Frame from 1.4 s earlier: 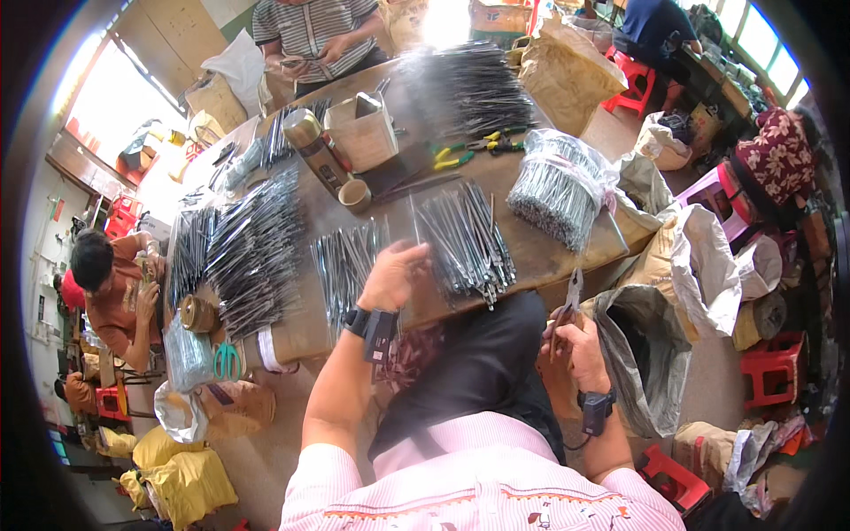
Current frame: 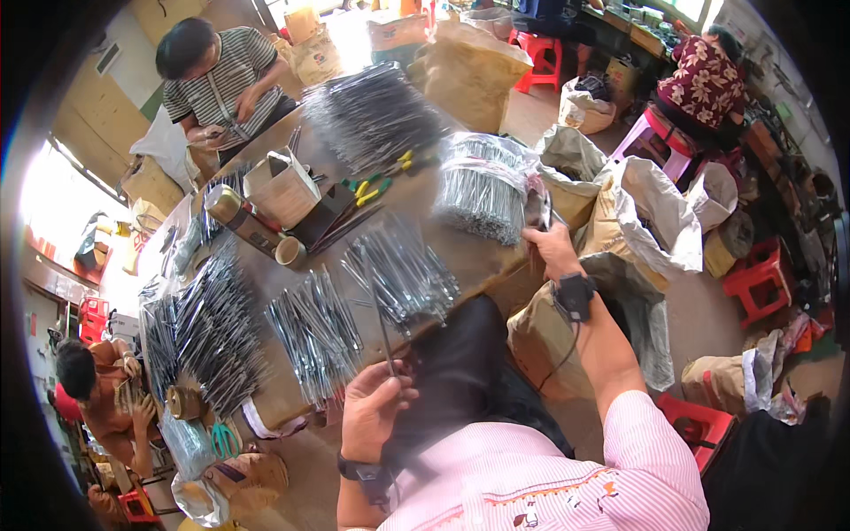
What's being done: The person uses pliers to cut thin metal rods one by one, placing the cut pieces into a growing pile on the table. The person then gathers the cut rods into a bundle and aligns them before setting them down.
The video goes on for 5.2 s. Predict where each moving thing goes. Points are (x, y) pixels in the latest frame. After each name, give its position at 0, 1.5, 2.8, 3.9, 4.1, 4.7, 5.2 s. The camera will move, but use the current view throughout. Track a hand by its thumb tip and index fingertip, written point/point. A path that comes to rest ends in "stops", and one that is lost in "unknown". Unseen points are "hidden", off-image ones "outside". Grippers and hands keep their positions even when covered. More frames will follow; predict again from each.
orange-handled pliers: (546, 219) (491, 325) (515, 312) (499, 347) (499, 346) (486, 332) (510, 318)
flat silver metal rod: (384, 332) (419, 336) (484, 360) (523, 365) (524, 361) hidden hidden
thin metal rod: hidden (491, 307) (476, 328) (487, 313) (488, 312) hidden hidden
left hand: (391, 380)/(394, 363) (453, 367)/(450, 355) (465, 357)/(463, 351) (463, 351)/(465, 339) (463, 352)/(465, 338) (367, 348)/(366, 339) (340, 347)/(325, 337)
right hand: (523, 228)/(525, 223) (463, 342)/(466, 332) (495, 322)/(485, 324) (512, 365)/(504, 351) (511, 364)/(505, 352) (494, 357)/(483, 339) (513, 348)/(498, 333)

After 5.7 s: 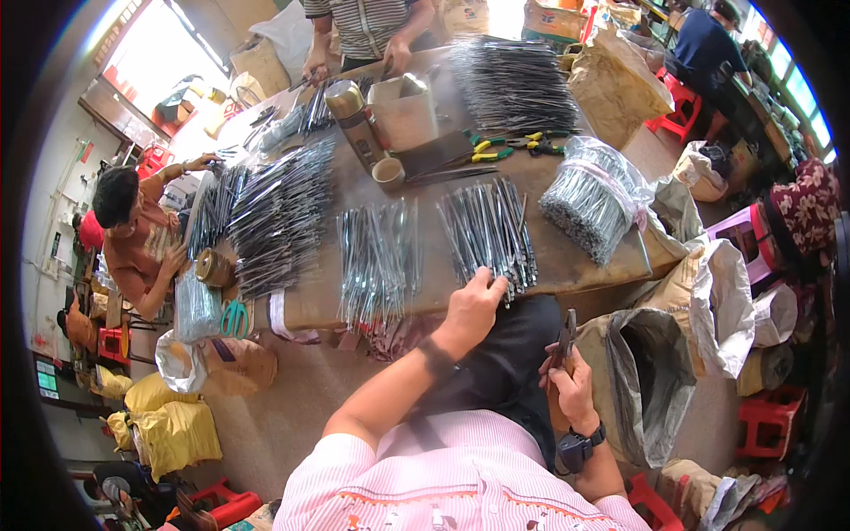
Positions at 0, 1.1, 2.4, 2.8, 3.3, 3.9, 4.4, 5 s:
orange-handled pliers: (568, 339) (561, 333) (627, 230) (631, 262) (607, 282) (553, 322) (567, 317) (564, 320)
flat silver metal rod: hidden (471, 233) (472, 292) (443, 278) (462, 287) (486, 298) (502, 317) (493, 340)
thin metal rod: hidden hidden hidden (617, 239) (595, 267) (559, 309) (528, 325) (533, 323)
left hand: (496, 295)/(504, 279) (442, 286)/(435, 281) (459, 337)/(464, 319) (438, 339)/(438, 323) (473, 342)/(471, 331) (503, 334)/(500, 326) (498, 364)/(505, 348) (505, 342)/(508, 346)
right hand: (554, 370)/(547, 351) (548, 358)/(542, 344) (608, 227)/(611, 231) (618, 250)/(613, 248) (593, 268)/(591, 268) (523, 321)/(528, 313) (539, 313)/(538, 302) (529, 320)/(536, 311)

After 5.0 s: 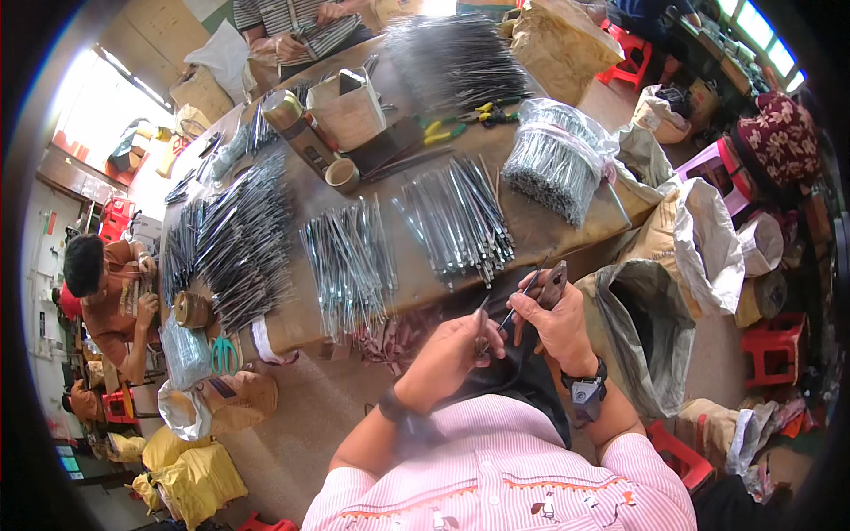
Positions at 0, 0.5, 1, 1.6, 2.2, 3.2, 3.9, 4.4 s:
orange-handled pliers: (550, 291) (563, 296) (542, 317) (533, 323) (589, 256) (601, 186) hidden hidden
bundle of metal rods: (349, 265) (349, 265) (349, 265) (349, 265) (349, 265) (349, 265) (355, 268) (367, 268)
flat silver metal rod: (481, 325) (543, 347) (552, 361) (551, 349) hidden hidden hidden hidden
thin metal rod: (518, 300) (523, 289) (536, 286) (531, 281) hidden hidden hidden hidden
left hand: (493, 325)/(498, 328) (497, 328)/(503, 313) (494, 323)/(502, 307) (492, 322)/(499, 307) (346, 278)/(342, 261) (317, 302)/(314, 295) (344, 279)/(335, 272) (371, 285)/(351, 272)
right hand: (514, 297)/(519, 286) (570, 294)/(546, 287) (535, 366)/(515, 337) (539, 340)/(528, 315) (580, 292)/(576, 269) (595, 194)/(602, 165) (396, 247)/(346, 254) (401, 249)/(331, 268)

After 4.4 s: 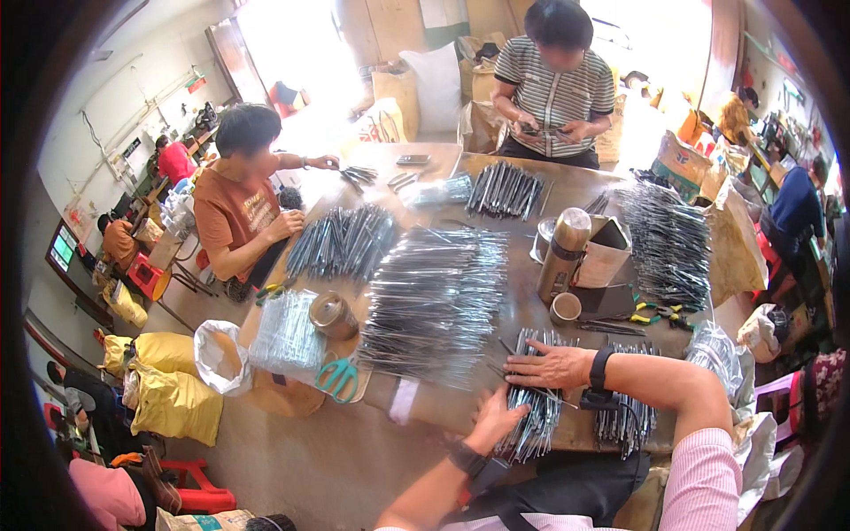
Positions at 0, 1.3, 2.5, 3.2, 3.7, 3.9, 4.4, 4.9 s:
bundle of metal rods: (534, 393) (529, 401) (491, 449) (529, 383) (577, 370) (565, 378) (560, 390) (562, 397)
left hand: (525, 406)/(507, 382) (532, 416)/(508, 396) (519, 462)/(517, 446) (556, 416)/(537, 365) (572, 424)/(552, 350) (567, 409)/(544, 356) (558, 401)/(543, 368) (553, 404)/(547, 378)
right hand: (567, 392)/(508, 378) (547, 413)/(525, 387) (514, 462)/(503, 431) (524, 416)/(528, 371) (557, 395)/(564, 355) (540, 404)/(566, 350) (532, 417)/(556, 365) (536, 422)/(559, 369)

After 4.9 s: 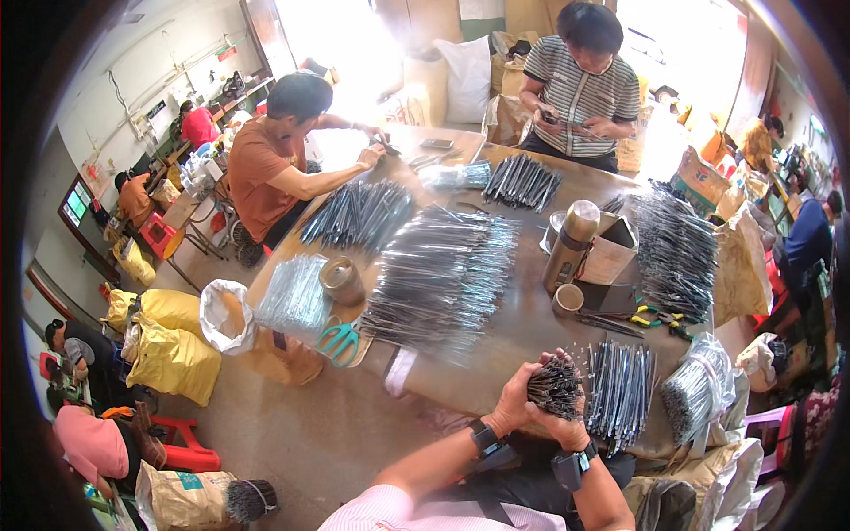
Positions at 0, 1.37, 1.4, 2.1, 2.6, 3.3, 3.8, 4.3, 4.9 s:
bundle of metal rods: (555, 385) (572, 379) (572, 382) (568, 424) (533, 446) (495, 475) (508, 483) (512, 496) (528, 505)
left hand: (546, 393)/(543, 367) (556, 413)/(554, 382) (555, 415)/(553, 384) (545, 472)/(550, 438) (500, 502)/(515, 467) (464, 530)/(476, 510) (466, 522)/(473, 495) (466, 512)/(476, 487) (477, 507)/(482, 484)
right hand: (526, 406)/(555, 356) (538, 406)/(552, 378) (539, 409)/(553, 381) (530, 468)/(545, 441) (549, 500)/(577, 457) (572, 503)/(578, 492) (590, 509)/(587, 501) (573, 519)/(570, 507) (568, 526)/(566, 513)

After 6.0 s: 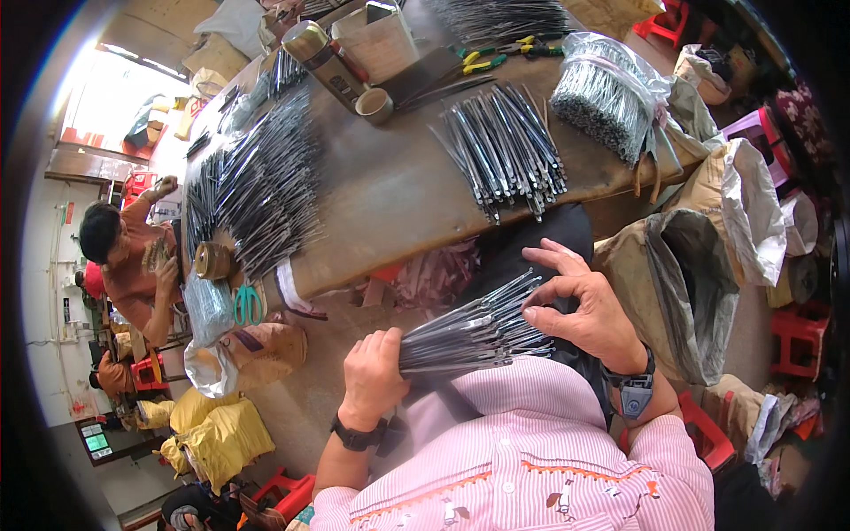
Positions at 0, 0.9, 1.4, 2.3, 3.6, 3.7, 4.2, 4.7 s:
left hand: (402, 361)/(399, 333) (405, 356)/(402, 330) (396, 359)/(396, 331) (412, 357)/(398, 330) (431, 371)/(417, 337) (431, 371)/(418, 337) (436, 368)/(418, 337) (428, 365)/(413, 331)
right hand: (530, 322)/(528, 309) (538, 320)/(536, 309) (566, 303)/(562, 292) (566, 296)/(560, 291) (558, 314)/(554, 301) (560, 315)/(555, 299) (543, 319)/(542, 311) (571, 305)/(572, 293)

